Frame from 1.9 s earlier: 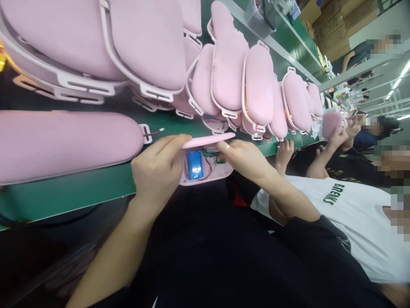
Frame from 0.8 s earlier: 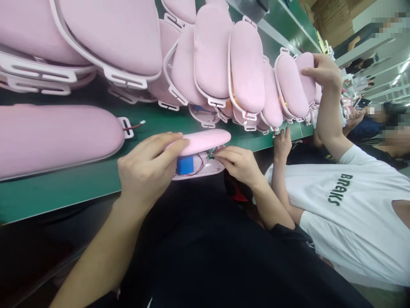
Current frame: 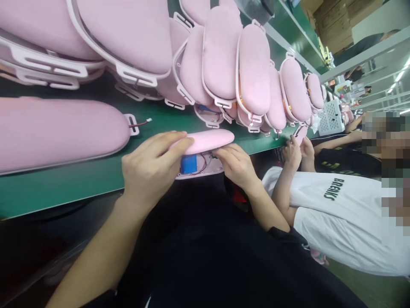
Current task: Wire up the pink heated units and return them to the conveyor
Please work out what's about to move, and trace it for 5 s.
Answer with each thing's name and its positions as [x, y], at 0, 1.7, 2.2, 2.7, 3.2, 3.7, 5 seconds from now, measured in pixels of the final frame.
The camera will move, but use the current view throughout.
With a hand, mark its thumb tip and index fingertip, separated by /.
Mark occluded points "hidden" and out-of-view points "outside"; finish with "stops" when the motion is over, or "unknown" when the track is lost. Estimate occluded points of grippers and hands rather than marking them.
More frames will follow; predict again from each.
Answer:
pink heated unit: [202, 152] [227, 10] [227, 10] [227, 10] [227, 10] [227, 10] hidden
pink heated unit: hidden [295, 23] [271, 24] [209, 153] [177, 157] [165, 151] [136, 147]
left hand: [172, 147]/[194, 140] [263, 138]/[269, 120] [278, 48]/[276, 34] [176, 150]/[229, 128] [163, 164]/[157, 136] [143, 142]/[152, 127] [120, 133]/[139, 127]
right hand: [223, 154]/[210, 154] [248, 158]/[252, 150] unknown

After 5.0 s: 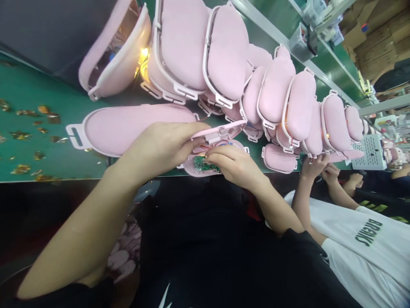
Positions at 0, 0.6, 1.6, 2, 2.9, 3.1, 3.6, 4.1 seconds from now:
pink heated unit: [215, 149] [211, 150] [207, 145] [211, 148] [210, 143] [209, 142] [211, 146] [207, 146]
left hand: [203, 137]/[208, 135] [202, 138]/[208, 135] [196, 133]/[207, 124] [196, 135]/[203, 128] [192, 130]/[205, 123] [192, 139]/[211, 127] [194, 135]/[201, 128] [192, 134]/[198, 130]
right hand: [212, 160]/[201, 161] [207, 158]/[203, 163] [193, 159]/[199, 155] [195, 157]/[195, 159] [198, 153]/[202, 156] [195, 152]/[196, 154] [204, 158]/[201, 162] [207, 159]/[200, 161]

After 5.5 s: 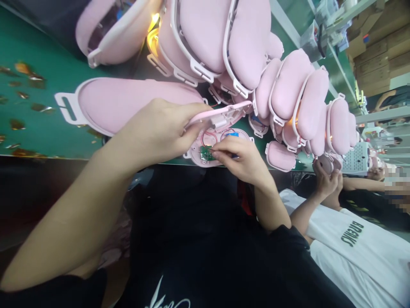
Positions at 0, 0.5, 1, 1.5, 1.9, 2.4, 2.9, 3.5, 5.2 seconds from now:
pink heated unit: [219, 134] [223, 135] [229, 140] [234, 143] [233, 145] [239, 144] [233, 147] [212, 141] [273, 14]
left hand: [202, 119]/[209, 114] [198, 121]/[211, 116] [198, 122]/[210, 119] [196, 122]/[208, 123] [198, 123]/[211, 123] [197, 127]/[208, 125] [196, 127]/[212, 126] [197, 138]/[218, 124] [347, 98]/[343, 94]
right hand: [211, 153]/[207, 154] [206, 152]/[206, 152] [213, 155]/[208, 155] [214, 155]/[211, 155] [215, 151]/[212, 153] [214, 149]/[212, 151] [215, 156]/[209, 153] [210, 165]/[205, 156] [343, 160]/[371, 152]

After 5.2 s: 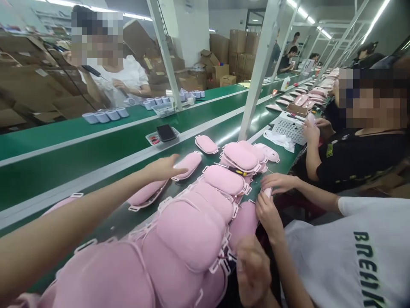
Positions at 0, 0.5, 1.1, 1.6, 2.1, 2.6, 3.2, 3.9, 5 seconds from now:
pink heated unit: [186, 165] [177, 166] [221, 186] [211, 183] [211, 183] [211, 183] [211, 183] [211, 183] hidden
pink heated unit: [206, 144] [208, 141] [210, 139] [228, 165] [228, 168] [228, 168] [228, 168] hidden hidden
pink heated unit: [147, 193] [147, 193] [147, 193] [158, 182] hidden hidden outside outside outside
left hand: [187, 167]/[188, 161] [170, 181]/[178, 156] [198, 192]/[225, 174] [169, 177]/[166, 170] unknown

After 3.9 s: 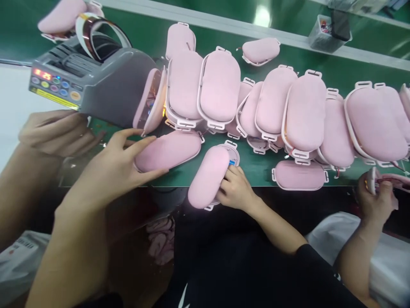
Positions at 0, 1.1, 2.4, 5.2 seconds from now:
long pink heated unit: [167, 151] [158, 152] stops
pink heated unit: [211, 175] [212, 175] [210, 171] [248, 65]
left hand: [163, 164]/[154, 137] [127, 149]/[131, 140] [194, 173]/[191, 165] unknown
right hand: [213, 185]/[218, 188] [213, 186]/[218, 189] [218, 185]/[218, 179] [324, 210]/[306, 212]

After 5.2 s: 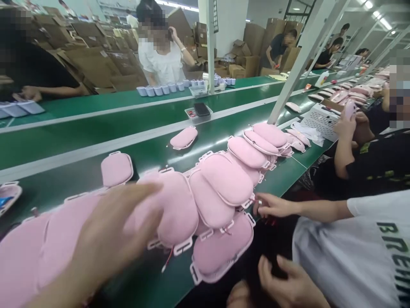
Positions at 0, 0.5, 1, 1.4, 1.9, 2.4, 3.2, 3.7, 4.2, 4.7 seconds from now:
pink heated unit: [184, 138] [185, 133] outside outside outside outside outside outside outside outside

